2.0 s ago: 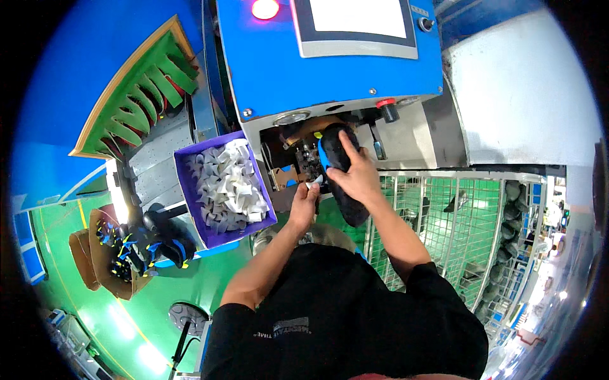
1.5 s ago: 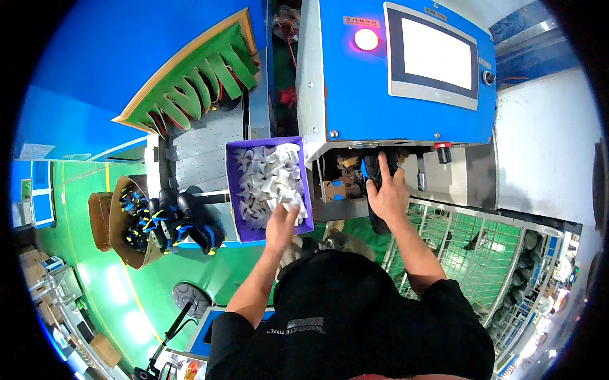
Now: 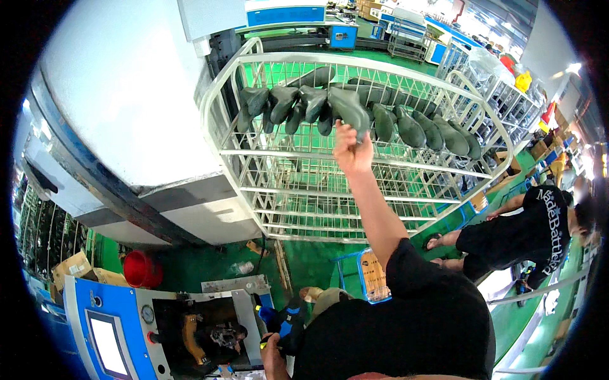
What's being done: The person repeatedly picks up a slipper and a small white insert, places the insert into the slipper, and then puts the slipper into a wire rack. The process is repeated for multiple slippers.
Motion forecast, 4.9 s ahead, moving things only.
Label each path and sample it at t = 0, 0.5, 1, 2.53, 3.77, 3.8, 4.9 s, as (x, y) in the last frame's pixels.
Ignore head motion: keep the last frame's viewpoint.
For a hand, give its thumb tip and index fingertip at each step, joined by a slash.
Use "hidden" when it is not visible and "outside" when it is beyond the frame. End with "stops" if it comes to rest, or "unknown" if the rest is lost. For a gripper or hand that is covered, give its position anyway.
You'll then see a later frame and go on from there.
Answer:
black and blue shoe: (285, 326) outside outside hidden hidden hidden hidden
black and blue shoe: hidden hidden outside outside outside outside (203, 363)
left hand: (275, 338)/(275, 336) outside outside outside outside outside (249, 359)/(257, 357)
right hand: (366, 126)/(344, 124) (306, 147)/(310, 154) (198, 302)/(199, 299) outside/(149, 370) (241, 357)/(230, 359) (249, 353)/(237, 353) (222, 342)/(191, 324)

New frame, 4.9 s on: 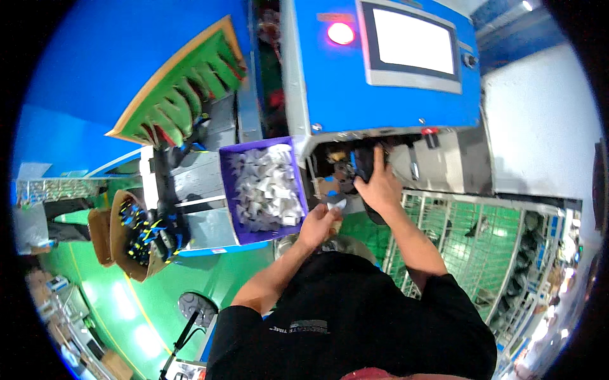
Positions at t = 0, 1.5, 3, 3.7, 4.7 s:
black and blue shoe: (369, 179) (342, 236) (200, 236) stops
black and blue shoe: (190, 141) (190, 141) (190, 141) (187, 149) (395, 240)
left hand: (333, 208)/(331, 214) (332, 214)/(321, 215) (191, 176)/(168, 170) (194, 167)/(202, 170) (365, 285)/(350, 289)
right hand: (360, 181)/(382, 146) (464, 318)/(464, 305) (343, 130)/(351, 90) (341, 125)/(345, 90) (402, 237)/(390, 221)

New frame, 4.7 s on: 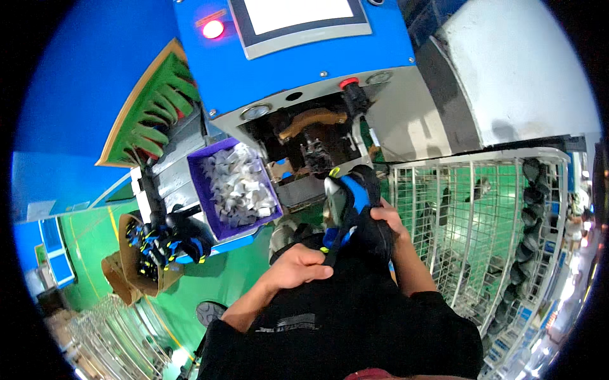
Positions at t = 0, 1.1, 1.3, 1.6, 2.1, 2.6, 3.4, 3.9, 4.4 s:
black and blue shoe: (188, 237) (188, 237) (188, 237) (188, 237) (188, 237) (188, 237) hidden hidden (203, 281)
black and blue shoe: (357, 214) (335, 162) (326, 159) (327, 156) (343, 210) (307, 241) (349, 223) (189, 231) (212, 261)
gray-green shoe last: (334, 201) hidden hidden hidden (332, 153) (317, 167) (512, 301) hidden hidden
small white insert: hidden (319, 173) (311, 179) (250, 191) hidden hidden hidden hidden hidden
left hand: (329, 266)/(314, 271) (316, 179)/(316, 177) (310, 184)/(311, 184) (258, 198)/(251, 196) (304, 191)/(328, 210) (298, 219)/(306, 227) (337, 215)/(336, 219) (206, 259)/(199, 253) (229, 284)/(222, 283)
right hand: (371, 210)/(360, 196) (329, 164)/(341, 123) (319, 156)/(328, 122) (321, 155)/(327, 122) (343, 231)/(346, 203) (315, 188)/(319, 169) (506, 310)/(507, 305) (495, 225)/(492, 224) (382, 140)/(379, 135)

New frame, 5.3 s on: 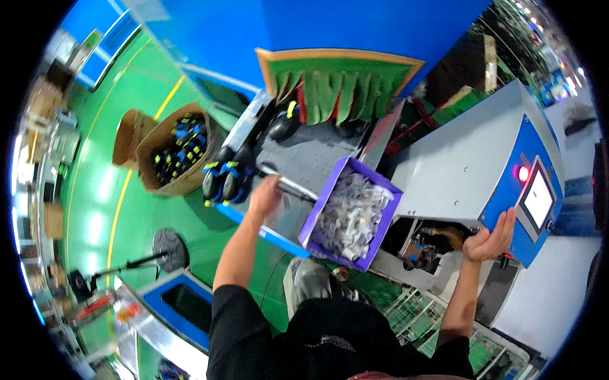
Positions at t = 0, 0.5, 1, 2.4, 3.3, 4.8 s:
black and blue shoe: (285, 123) (294, 135) (398, 247) (442, 280) (437, 292) (404, 332)
gray-green shoe last: hidden hidden (377, 235) hidden (448, 258) (435, 352)
left hand: (277, 194)/(275, 176) (301, 146)/(287, 140) (361, 294)/(365, 244) (410, 274)/(408, 274) (395, 267)/(390, 268) (408, 314)/(397, 306)
right hand: (491, 230)/(507, 212) (480, 245)/(503, 228) (389, 272)/(403, 238) (437, 276)/(463, 261) (421, 297)/(449, 290) (411, 366)/(427, 362)

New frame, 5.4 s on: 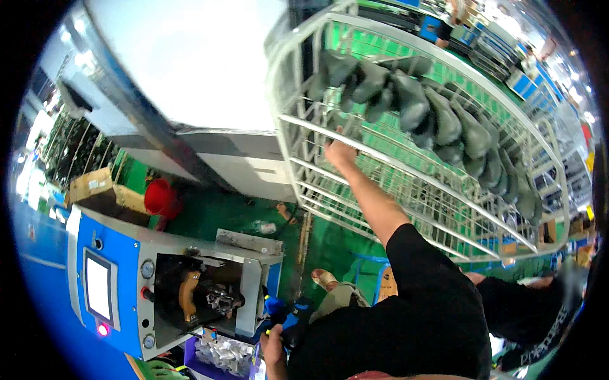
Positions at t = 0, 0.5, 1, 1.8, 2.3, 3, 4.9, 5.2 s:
black and blue shoe: (287, 318) outside outside outside outside outside hidden hidden
black and blue shoe: (178, 358) (178, 358) (178, 358) outside (220, 342) (241, 301) (267, 341) (282, 321)
gray-green shoe last: (344, 131) hidden hidden hidden hidden hidden hidden (317, 128)
gray-green shoe last: hidden hidden hidden outside (192, 378) (204, 323) (221, 313) (344, 175)
left hand: (279, 326)/(275, 323) outside outside outside (228, 354)/(233, 357) (238, 332)/(238, 327) (251, 341)/(262, 334) (265, 328)/(267, 323)
right hand: (331, 140)/(341, 130) (271, 225)/(271, 220) (143, 342)/(128, 329) (193, 377)/(166, 357) (221, 354)/(191, 328) (222, 307)/(213, 278) (249, 312)/(238, 283) (342, 189)/(357, 167)

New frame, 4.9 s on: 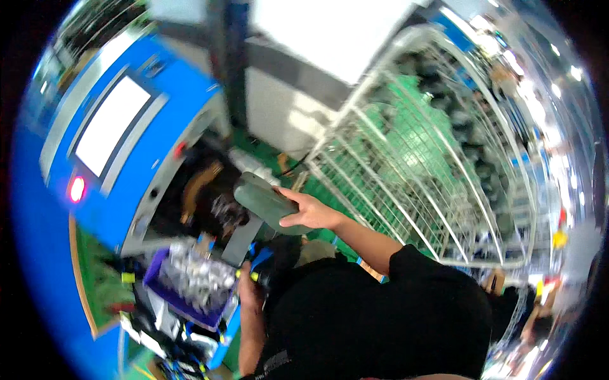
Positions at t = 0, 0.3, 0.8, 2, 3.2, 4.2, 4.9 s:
black and blue shoe: (274, 261) (310, 240) (240, 297) outside hidden hidden hidden
black and blue shoe: (139, 247) (139, 247) (139, 247) (139, 247) (151, 289) (292, 236) (238, 196)
gray-green shoe last: (268, 202) (409, 142) hidden hidden (404, 123) stops
left hand: (253, 257)/(261, 255) (285, 244)/(284, 240) (219, 329)/(211, 320) outside (157, 293)/(154, 292) (255, 246)/(258, 248) (247, 221)/(257, 223)
right hand: (285, 216)/(282, 184) (396, 153)/(409, 144) (403, 129)/(405, 122) (227, 225)/(218, 221) (170, 214)/(152, 190) (293, 236)/(270, 207) (234, 206)/(221, 165)

